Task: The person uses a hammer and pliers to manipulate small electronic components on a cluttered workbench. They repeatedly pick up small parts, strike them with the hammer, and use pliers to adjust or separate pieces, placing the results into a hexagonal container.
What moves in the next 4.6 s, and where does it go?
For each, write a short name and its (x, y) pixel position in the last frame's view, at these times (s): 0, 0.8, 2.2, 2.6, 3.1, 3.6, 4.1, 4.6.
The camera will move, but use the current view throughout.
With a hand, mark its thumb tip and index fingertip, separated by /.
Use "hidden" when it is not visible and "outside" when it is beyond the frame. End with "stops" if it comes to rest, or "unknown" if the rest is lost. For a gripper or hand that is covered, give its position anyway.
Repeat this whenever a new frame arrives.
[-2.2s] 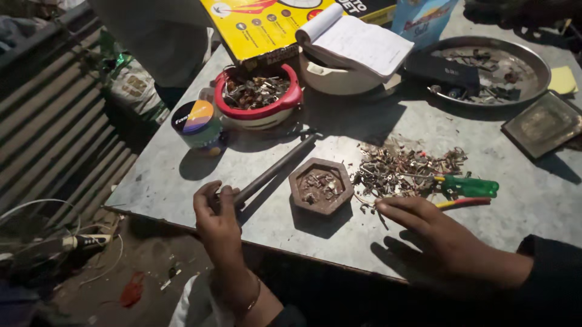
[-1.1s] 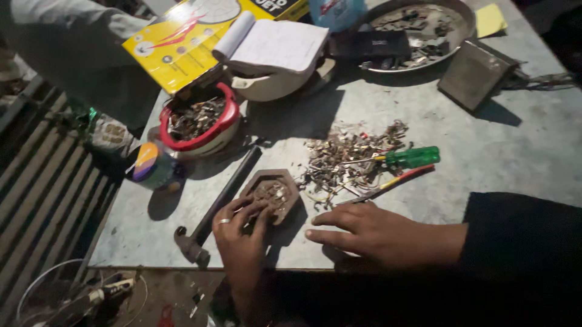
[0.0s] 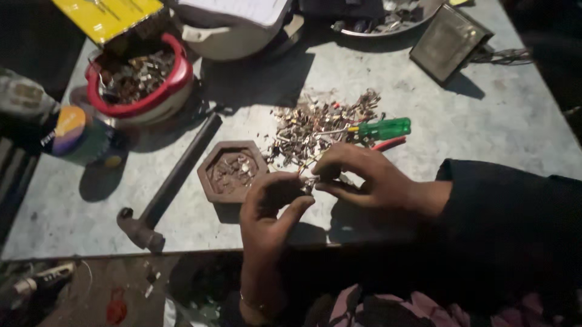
small metal component: (308, 183) (317, 192) (319, 189) (320, 188) (322, 187) (321, 192) stops
left hand: (309, 200)/(296, 177) (316, 203)/(309, 186) (317, 200)/(305, 183) (317, 197)/(311, 186) (319, 201)/(310, 183) (320, 202)/(313, 187) stops
right hand: (326, 191)/(316, 172) (333, 197)/(324, 185) (334, 194)/(327, 184) (335, 196)/(333, 185) (334, 189)/(330, 183) (336, 200)/(326, 184) stops

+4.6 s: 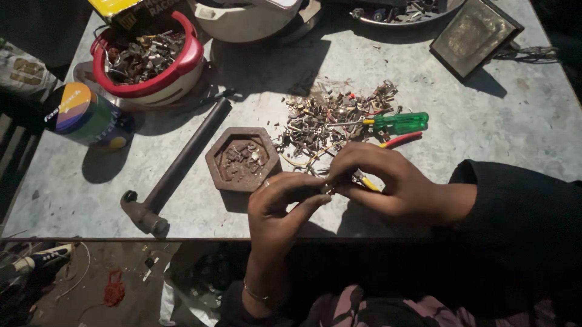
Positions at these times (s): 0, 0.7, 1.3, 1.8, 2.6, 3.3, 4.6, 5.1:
small metal component: (328, 189) (328, 186) (328, 185) (325, 185) (323, 184) (319, 180) (295, 177) (218, 186)
left hand: (324, 200)/(318, 182) (325, 197)/(319, 181) (323, 197)/(319, 180) (321, 195)/(317, 177) (320, 194)/(315, 177) (315, 192)/(310, 175) (296, 188)/(282, 173) (222, 196)/(201, 190)
right hand: (342, 192)/(333, 179) (342, 196)/(335, 178) (340, 200)/(333, 177) (338, 198)/(330, 177) (333, 192)/(327, 179) (337, 190)/(329, 172) (461, 32)/(459, 31) (475, 29)/(468, 32)

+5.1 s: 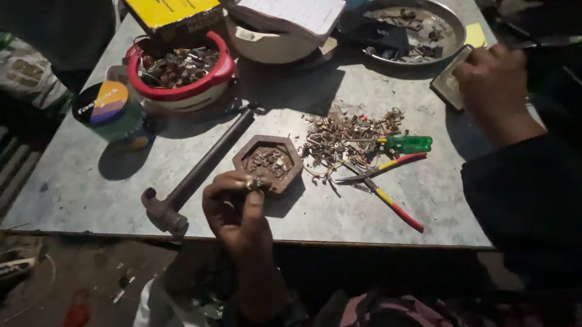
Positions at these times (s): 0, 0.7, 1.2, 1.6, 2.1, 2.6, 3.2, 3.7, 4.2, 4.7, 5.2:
small metal component: (256, 183) (244, 169) (294, 179) (345, 201) (343, 198) (332, 198) (328, 188) (334, 194) (350, 191) (348, 187) (346, 194)
left hand: (257, 193)/(239, 185) (246, 178)/(230, 170) (297, 190)/(285, 174) (340, 209)/(334, 196) (343, 211)/(336, 195) (329, 208)/(325, 194) (325, 199)/(322, 186) (331, 205)/(327, 189) (341, 207)/(343, 185) (346, 203)/(346, 184) (341, 206)/(339, 192)
right hand: (468, 74)/(463, 76) (236, 55)/(227, 46) (316, 195)/(297, 171) (355, 209)/(345, 194) (350, 207)/(342, 190) (349, 208)/(339, 188) (342, 198)/(333, 185) (345, 200)/(336, 187) (355, 200)/(347, 190) (357, 198)/(351, 183) (365, 212)/(356, 198)

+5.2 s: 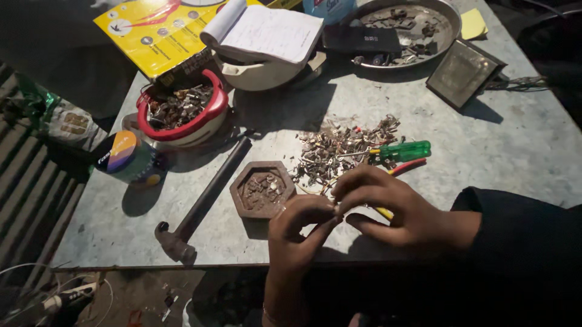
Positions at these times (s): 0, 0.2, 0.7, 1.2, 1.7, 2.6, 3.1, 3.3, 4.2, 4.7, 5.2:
small metal component: (336, 210) (338, 207) (340, 208) (338, 216) (331, 215) (340, 210) (326, 202) (325, 198) (326, 198) (326, 196) (345, 206)
left hand: (335, 221)/(330, 207) (329, 224)/(327, 205) (342, 219)/(332, 207) (341, 224)/(332, 212) (332, 224)/(323, 207) (328, 219)/(325, 199) (320, 223)/(323, 200) (317, 220)/(322, 197) (322, 208)/(319, 190) (324, 206)/(317, 194) (335, 227)/(335, 207)
right hand: (356, 227)/(342, 215) (342, 215)/(331, 198) (352, 213)/(341, 197) (351, 222)/(339, 210) (346, 219)/(338, 205) (350, 214)/(342, 199) (412, 94)/(410, 92) (444, 84)/(442, 82) (442, 80)/(443, 81) (420, 97)/(424, 92) (358, 210)/(346, 202)

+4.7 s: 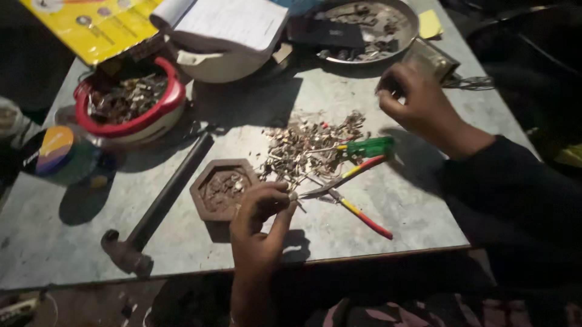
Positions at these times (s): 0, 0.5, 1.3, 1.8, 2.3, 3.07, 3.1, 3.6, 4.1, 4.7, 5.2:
small metal component: (293, 196) (312, 206) (323, 179) (329, 165) (323, 199) (319, 204) (320, 205) (320, 204) (308, 203) (310, 211) (315, 205)
left hand: (291, 206)/(283, 195) (302, 228)/(302, 208) (314, 214)/(307, 200) (316, 211)/(303, 192) (315, 211)/(308, 198) (316, 216)/(308, 201) (316, 216)/(309, 201) (319, 214)/(317, 201) (307, 212)/(299, 197) (303, 216)/(305, 204) (301, 219)/(304, 200)
right hand: (383, 95)/(387, 91) (325, 209)/(313, 201) (413, 75)/(425, 72) (343, 172)/(334, 162) (339, 202)/(328, 193) (332, 209)/(320, 200) (332, 210)/(320, 200) (329, 219)/(316, 203) (331, 210)/(314, 200) (331, 219)/(317, 206) (327, 216)/(315, 195)

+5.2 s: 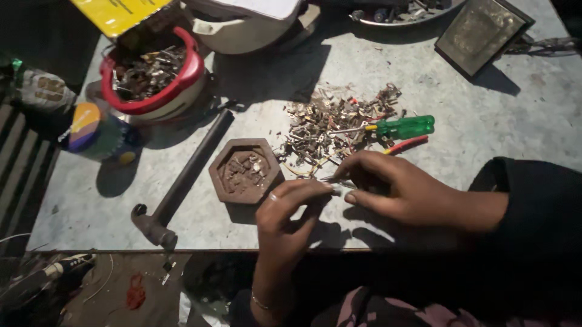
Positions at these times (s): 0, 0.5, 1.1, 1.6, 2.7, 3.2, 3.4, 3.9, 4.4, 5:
small metal component: (338, 190) hidden hidden (358, 161) hidden hidden hidden hidden hidden hidden
small dark metal component: hidden hidden hidden hidden (343, 151) (348, 179) (354, 184) (351, 194) (352, 197) (352, 203)
left hand: (323, 204)/(327, 185) (333, 208)/(335, 189) (333, 200)/(328, 186) (347, 201)/(337, 178) (236, 138)/(225, 112) (346, 190)/(335, 168) (354, 194)/(343, 176) (347, 200)/(337, 185) (349, 203)/(340, 193) (345, 204)/(337, 197)
right hand: (352, 202)/(340, 178) (373, 184)/(365, 168) (463, 42)/(470, 42) (361, 164)/(359, 153) (356, 152)/(341, 135) (362, 170)/(339, 154) (361, 178)/(333, 155) (362, 192)/(342, 180) (363, 196)/(351, 191) (366, 210)/(352, 193)

